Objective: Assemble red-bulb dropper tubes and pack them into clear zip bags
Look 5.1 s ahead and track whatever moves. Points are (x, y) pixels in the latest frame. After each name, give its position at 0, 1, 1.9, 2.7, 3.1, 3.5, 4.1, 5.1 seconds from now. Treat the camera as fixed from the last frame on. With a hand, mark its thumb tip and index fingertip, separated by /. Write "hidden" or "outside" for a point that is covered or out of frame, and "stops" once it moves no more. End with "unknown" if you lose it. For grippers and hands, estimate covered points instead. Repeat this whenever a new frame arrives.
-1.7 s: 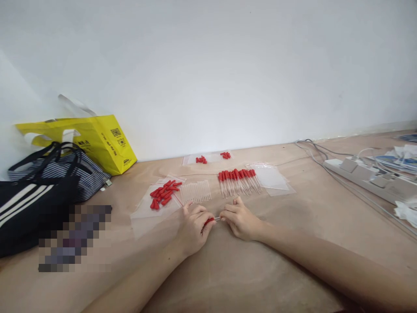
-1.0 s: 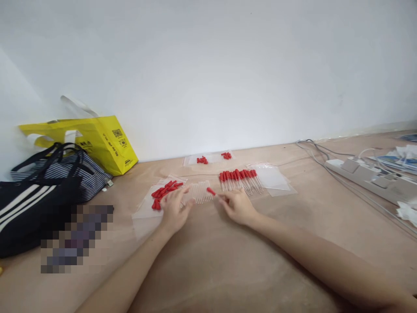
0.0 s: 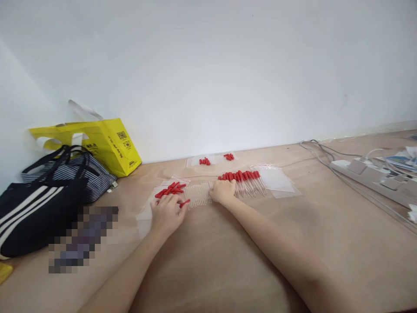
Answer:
red rubber bulb: (184, 203) (213, 215) (212, 223) (208, 221) (218, 178) (217, 178) (213, 181) (213, 181)
clear dropper tube: hidden (225, 214) (222, 220) (220, 219) (222, 185) hidden hidden (218, 192)
red rubber bulb: hidden hidden hidden hidden hidden hidden (169, 198) (214, 216)
left hand: (186, 203)/(182, 206) (213, 217)/(217, 217) (215, 221)/(216, 224) (214, 221)/(215, 222) (176, 199)/(171, 193) (173, 203)/(169, 204) (172, 197)/(170, 200) (214, 216)/(216, 216)
right hand: (213, 189)/(216, 191) (233, 219)/(224, 217) (232, 220)/(224, 222) (225, 221)/(224, 220) (222, 186)/(222, 184) (223, 187)/(223, 183) (214, 188)/(217, 188) (235, 214)/(227, 212)

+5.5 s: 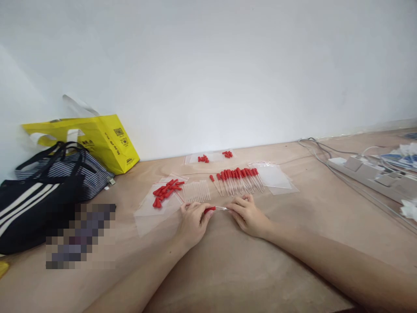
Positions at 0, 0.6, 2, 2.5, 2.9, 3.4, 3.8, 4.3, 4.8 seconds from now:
red rubber bulb: (210, 210) (210, 215) (216, 177) stops
clear dropper tube: (222, 209) (221, 214) (221, 185) (220, 186) (219, 187) stops
red rubber bulb: hidden hidden hidden (166, 195) (180, 194) (206, 215) (208, 211) (208, 212) (210, 218)
clear dropper tube: hidden hidden hidden hidden hidden (227, 192) (221, 210) (220, 211) (219, 217)
left hand: (212, 211)/(214, 211) (215, 215)/(215, 218) (175, 197)/(168, 190) (168, 194)/(167, 195) (179, 196)/(179, 196) (210, 216)/(211, 214) (210, 212)/(211, 214) (211, 212)/(214, 213) (214, 218)/(215, 222)
right hand: (231, 212)/(224, 210) (236, 214)/(226, 217) (220, 184)/(221, 186) (216, 184)/(217, 181) (208, 189)/(210, 188) (231, 192)/(230, 194) (231, 213)/(224, 212) (229, 216)/(222, 215) (230, 216)/(224, 220)

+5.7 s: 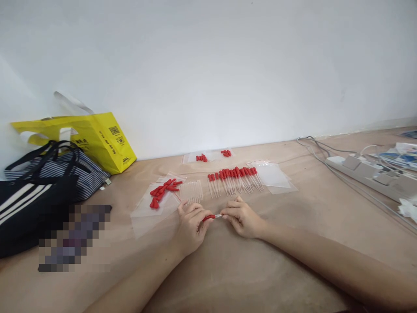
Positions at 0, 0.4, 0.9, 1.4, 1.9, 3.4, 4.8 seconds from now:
red rubber bulb: (208, 217) (203, 210) (218, 174) hidden hidden hidden hidden
clear dropper tube: (219, 217) (216, 210) (222, 181) hidden hidden hidden hidden
red rubber bulb: hidden hidden hidden (171, 184) (185, 197) (209, 214) (204, 212)
clear dropper tube: hidden hidden hidden hidden (204, 183) (218, 213) (217, 211)
left hand: (211, 217)/(213, 220) (205, 211)/(209, 212) (169, 197)/(167, 191) (172, 190)/(177, 189) (183, 199)/(187, 197) (211, 213)/(212, 216) (209, 211)/(209, 214)
right hand: (225, 216)/(220, 219) (225, 214)/(221, 213) (224, 183)/(222, 180) (217, 184)/(217, 185) (209, 187)/(211, 189) (231, 211)/(223, 214) (228, 210)/(225, 213)

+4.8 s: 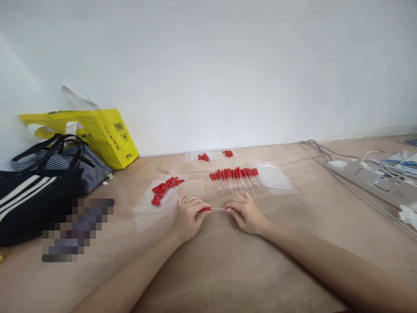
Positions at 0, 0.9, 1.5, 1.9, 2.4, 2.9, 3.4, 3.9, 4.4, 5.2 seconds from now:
red rubber bulb: (205, 210) (211, 172) stops
clear dropper tube: (218, 210) (217, 186) stops
red rubber bulb: hidden hidden hidden hidden (178, 179) (190, 210) (193, 207) (210, 204) (208, 205) (213, 214)
clear dropper tube: hidden hidden hidden hidden hidden (206, 185) (205, 179) (223, 203) (220, 206) (221, 212)
left hand: (210, 209)/(210, 213) (216, 170)/(215, 170) (197, 173)/(196, 172) (178, 181)/(181, 180) (180, 179)/(180, 179) (192, 213)/(194, 210) (194, 210)/(194, 207) (212, 207)/(216, 205) (212, 206)/(214, 207) (217, 213)/(218, 216)
right hand: (228, 209)/(226, 212) (230, 200)/(228, 201) (234, 201)/(230, 203) (213, 199)/(212, 201) (212, 198)/(212, 200) (205, 185)/(208, 187) (207, 181)/(210, 184) (233, 208)/(230, 208) (229, 210)/(225, 211) (230, 211)/(224, 214)

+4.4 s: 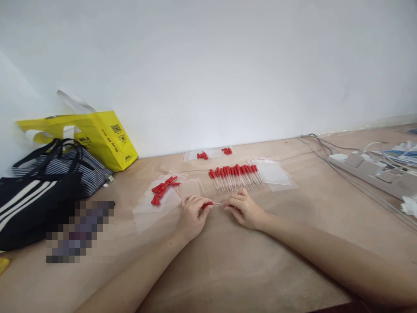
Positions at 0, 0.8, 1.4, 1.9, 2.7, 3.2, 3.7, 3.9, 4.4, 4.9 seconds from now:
red rubber bulb: (207, 204) (212, 213) (206, 196) (206, 173) (210, 174) stops
clear dropper tube: (219, 204) (220, 210) (218, 200) (217, 191) (215, 185) stops
pile of red rubber bulbs: (164, 190) (164, 190) (164, 190) (164, 190) (164, 190) (164, 190) (164, 190) (164, 190) (171, 188) (181, 193)
bunch of clear dropper tubes: (190, 188) (190, 188) (190, 188) (190, 188) (190, 188) (191, 189) (201, 186) (202, 190) stops
left hand: (211, 205)/(212, 205) (216, 212)/(217, 215) (210, 199)/(202, 189) (212, 173)/(211, 173) (198, 178)/(197, 177) (200, 194)/(198, 182) (215, 196)/(214, 187) (192, 188)/(191, 180) (178, 184)/(182, 179) (187, 191)/(187, 188)
right hand: (228, 208)/(224, 209) (229, 209)/(223, 213) (224, 202)/(218, 205) (231, 202)/(225, 194) (232, 202)/(226, 196) (232, 203)/(226, 197) stops

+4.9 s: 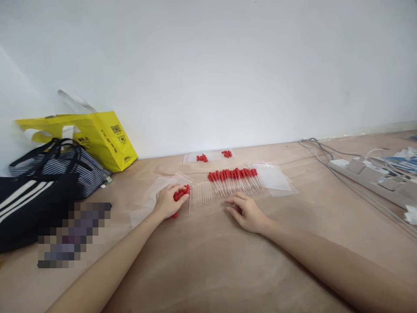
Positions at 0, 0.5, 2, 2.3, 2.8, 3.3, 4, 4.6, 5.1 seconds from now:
red rubber bulb: hidden (185, 190) (192, 205) (205, 208) (204, 209) (207, 210) (209, 215) (207, 216) (204, 218)
clear dropper tube: hidden hidden (214, 215) (217, 222) (219, 207) (219, 209) (218, 214) stops
left hand: (186, 194)/(186, 191) (190, 194)/(189, 194) (192, 207)/(195, 205) (204, 209)/(209, 206) (208, 209)/(209, 210) (210, 210)/(211, 212) (212, 216)/(212, 218) stops
right hand: (230, 209)/(224, 205) (230, 210)/(224, 205) (228, 213)/(230, 214) (224, 222)/(228, 215) (229, 208)/(228, 211) (228, 211)/(223, 213) (225, 213)/(221, 216) (223, 213)/(220, 216) (223, 217)/(219, 216)

